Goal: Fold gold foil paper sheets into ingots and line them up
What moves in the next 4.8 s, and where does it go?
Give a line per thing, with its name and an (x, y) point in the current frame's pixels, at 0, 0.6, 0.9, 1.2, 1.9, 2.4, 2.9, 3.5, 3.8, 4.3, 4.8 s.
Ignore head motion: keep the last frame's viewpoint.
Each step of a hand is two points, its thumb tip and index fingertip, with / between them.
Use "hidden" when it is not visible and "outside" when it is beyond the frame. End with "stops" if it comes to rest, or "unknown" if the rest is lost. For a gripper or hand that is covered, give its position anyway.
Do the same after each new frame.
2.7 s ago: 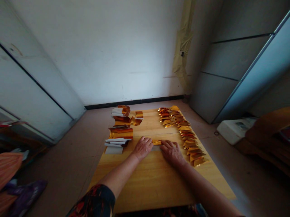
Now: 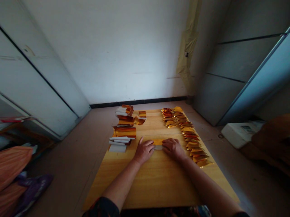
left hand: (152, 149)/(156, 148) (153, 150)/(158, 148) (153, 150)/(158, 148) (153, 150)/(158, 149) (152, 150)/(158, 150) (152, 151)/(159, 148) (153, 151)/(159, 148) (155, 151)/(157, 145) (155, 150)/(156, 145) (154, 146)/(156, 146) (151, 143)/(154, 142)
right hand: (163, 148)/(161, 146) (161, 151)/(159, 142) (161, 151)/(159, 142) (161, 150)/(159, 141) (157, 146)/(158, 139) (158, 143)/(159, 140) (163, 142)/(164, 137) (163, 150)/(160, 143) (162, 146)/(160, 144) (162, 146)/(160, 144) (163, 140)/(163, 142)

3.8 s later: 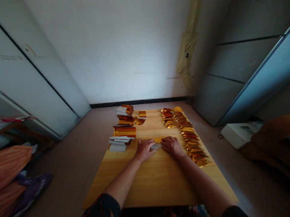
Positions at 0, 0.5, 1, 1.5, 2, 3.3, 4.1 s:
left hand: (155, 150)/(156, 145) (154, 145)/(156, 146) (151, 143)/(154, 142) (150, 144)/(153, 142) (151, 147)/(154, 146) (154, 149)/(153, 143) (153, 149)/(154, 144)
right hand: (162, 146)/(160, 144) (162, 146)/(160, 144) (162, 140)/(163, 142) (163, 142)/(163, 143) (165, 144)/(162, 144) (160, 147)/(159, 149) (161, 146)/(160, 147)

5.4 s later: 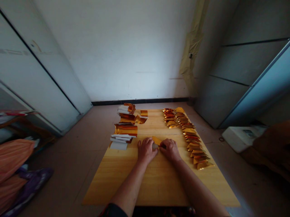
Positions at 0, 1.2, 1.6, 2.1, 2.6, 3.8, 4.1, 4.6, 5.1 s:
left hand: (156, 148)/(154, 143) (154, 150)/(156, 149) (155, 148)/(156, 148) (155, 147)/(156, 148) (156, 149)/(156, 147) (154, 150)/(157, 149) (152, 152)/(157, 147) (151, 153)/(156, 148) (151, 151)/(155, 149)
right hand: (162, 146)/(161, 147) (159, 151)/(157, 148) (161, 148)/(157, 147) (159, 149)/(156, 148) (158, 145)/(156, 147) (159, 146)/(157, 147) (158, 144)/(158, 145) (158, 142)/(158, 144) (157, 141)/(157, 142)

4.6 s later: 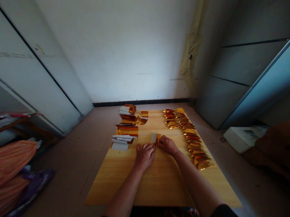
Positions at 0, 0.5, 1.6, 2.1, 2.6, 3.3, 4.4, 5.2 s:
left hand: (152, 153)/(156, 148) (152, 152)/(156, 150) (154, 153)/(159, 148) (154, 154)/(159, 148) (156, 149)/(157, 148) (151, 144)/(151, 144) (149, 151)/(155, 146) (148, 152)/(155, 147)
right hand: (159, 143)/(159, 144) (158, 142)/(158, 143) (161, 142)/(159, 142) (163, 143)/(159, 143) (161, 141)/(158, 141) (157, 149)/(157, 151) (159, 147)/(158, 148) (159, 145)/(159, 146)

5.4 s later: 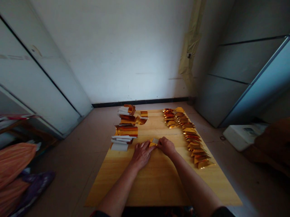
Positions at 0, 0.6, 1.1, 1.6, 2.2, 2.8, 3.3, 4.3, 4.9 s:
left hand: (149, 152)/(156, 146) (149, 152)/(156, 148) (150, 152)/(156, 148) (152, 149)/(154, 148) (151, 146)/(153, 146) (150, 150)/(153, 151) (150, 152)/(154, 151) (150, 158)/(156, 153) (151, 158)/(155, 153)
right hand: (158, 145)/(159, 145) (159, 144)/(160, 144) (161, 144)/(159, 144) (161, 144)/(158, 145) (157, 152)/(156, 153) (156, 149)/(156, 152) (158, 149)/(155, 150) (156, 147)/(157, 147) (157, 147)/(156, 147)

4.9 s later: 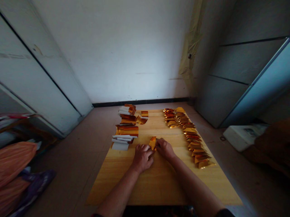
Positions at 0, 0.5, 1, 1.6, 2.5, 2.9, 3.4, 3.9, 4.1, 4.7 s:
left hand: (152, 157)/(155, 152) (151, 157)/(155, 153) (151, 156)/(155, 153) (153, 149)/(153, 152) (153, 149)/(154, 140) (153, 148)/(155, 142) (148, 145)/(154, 141) (149, 144)/(154, 141) (149, 144)/(154, 142) (146, 145)/(152, 140)

